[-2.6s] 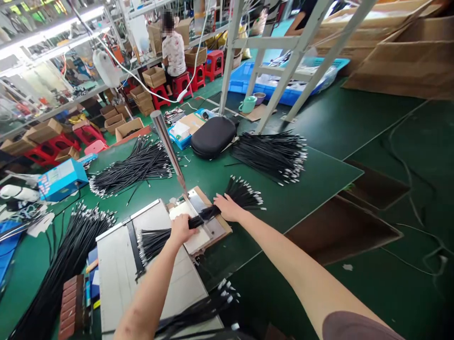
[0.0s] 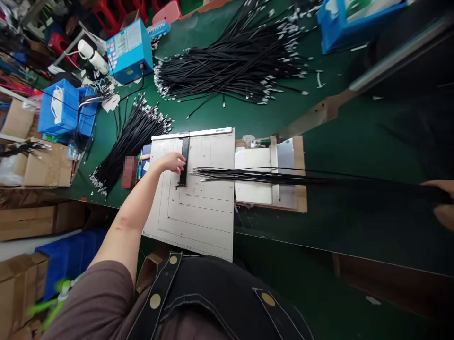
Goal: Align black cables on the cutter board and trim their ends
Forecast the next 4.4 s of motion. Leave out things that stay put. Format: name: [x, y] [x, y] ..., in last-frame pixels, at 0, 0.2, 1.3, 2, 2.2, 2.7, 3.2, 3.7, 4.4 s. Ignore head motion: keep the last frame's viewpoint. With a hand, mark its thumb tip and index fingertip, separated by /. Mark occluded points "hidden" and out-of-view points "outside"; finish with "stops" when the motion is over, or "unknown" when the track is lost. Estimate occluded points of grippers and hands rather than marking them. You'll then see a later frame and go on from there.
thin bunch of long black cables: hidden [312, 185] [236, 182] [243, 178] [239, 177] [237, 175] [241, 175] [251, 176] [254, 179]
left hand: [183, 167]/[185, 165] [195, 176]/[195, 166] [197, 182]/[195, 163] [203, 186]/[196, 165] [207, 188]/[201, 167] [203, 178]/[199, 160] [199, 175]/[197, 158] [185, 163]/[174, 149] [191, 172]/[180, 154]

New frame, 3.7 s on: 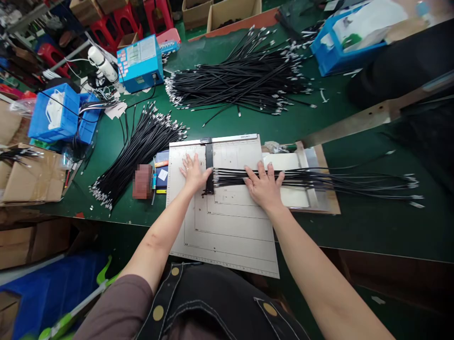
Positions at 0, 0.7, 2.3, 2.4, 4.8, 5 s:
metal cutter blade lever: [399, 106] [399, 106] [432, 79] [440, 122] hidden hidden
left hand: [208, 169]/[194, 155] [215, 178]/[201, 160] [236, 185]/[227, 166] [237, 185]/[227, 165] [141, 207]/[140, 200] [101, 186]/[101, 181]
right hand: [245, 179]/[244, 168] [246, 179]/[244, 167] [305, 197]/[308, 183] [371, 227]/[374, 214] [222, 210]/[221, 209] [139, 210]/[143, 206]

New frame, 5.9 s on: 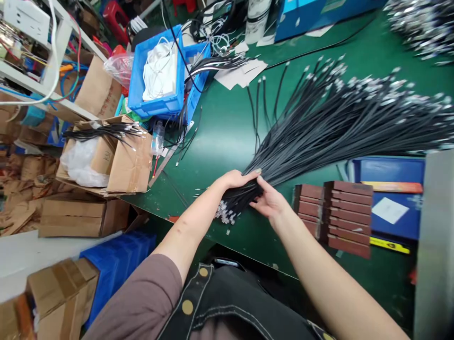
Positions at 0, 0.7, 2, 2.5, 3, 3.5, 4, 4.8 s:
large bundle of long black cables: [312, 137] [349, 127] hidden hidden hidden hidden hidden hidden
left hand: [261, 171]/[243, 185] [274, 199]/[253, 184] unknown

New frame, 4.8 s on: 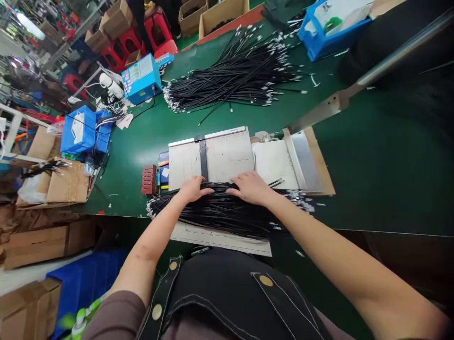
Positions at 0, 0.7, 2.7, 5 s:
large bundle of long black cables: [223, 208] [226, 215] [211, 208] [224, 217]
left hand: [210, 190]/[204, 180] [232, 212]/[228, 193] [235, 227]/[228, 197] [253, 208]/[242, 182]
right hand: [225, 189]/[229, 180] [241, 211]/[237, 200] unknown

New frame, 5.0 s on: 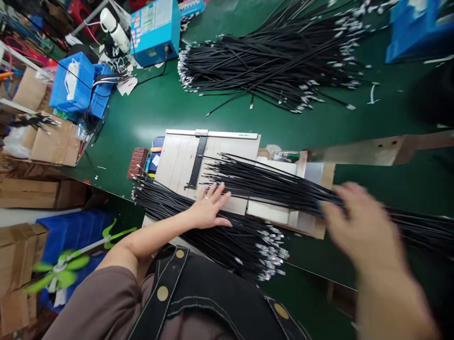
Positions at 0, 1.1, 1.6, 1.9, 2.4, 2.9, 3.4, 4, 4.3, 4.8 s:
medium bunch of long black cables: [326, 200] hidden [242, 167] [299, 196] [305, 194] [307, 197] [307, 197] [313, 198] [307, 198] [299, 198]
left hand: [229, 225]/[229, 194] [212, 198]/[219, 182] [211, 203]/[209, 178] [206, 183]/[202, 163] [206, 179]/[204, 161] [224, 191]/[221, 168] [212, 184]/[210, 164] [219, 185]/[217, 163] [212, 185]/[207, 164] [207, 185]/[211, 167]

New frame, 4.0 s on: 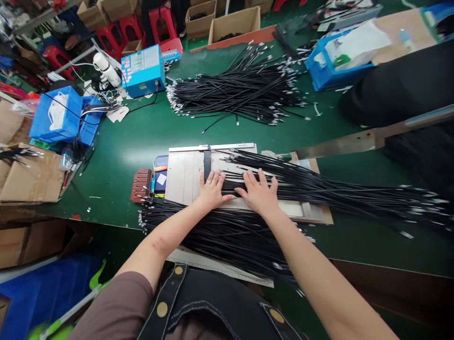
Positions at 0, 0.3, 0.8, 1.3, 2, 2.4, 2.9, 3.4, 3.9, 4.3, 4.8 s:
medium bunch of long black cables: [323, 189] [319, 190] [313, 191] [319, 188] [318, 189] [317, 192] [316, 190] stops
left hand: [234, 194]/[225, 174] [228, 195]/[216, 176] [222, 196]/[220, 178] [232, 194]/[223, 174] [218, 183]/[207, 167] [231, 193]/[220, 175] [231, 189]/[222, 171] [222, 178]/[215, 164] [223, 190]/[219, 175] [231, 187]/[222, 170] [231, 193]/[220, 174]
right hand: [238, 187]/[242, 174] [221, 187]/[222, 174] [222, 192]/[221, 181] [236, 182]/[240, 170] [214, 186]/[211, 173] [237, 177]/[241, 165] [233, 184]/[234, 173] [217, 184]/[213, 172] [220, 181]/[222, 169] [240, 177]/[247, 167] [248, 184]/[250, 176]

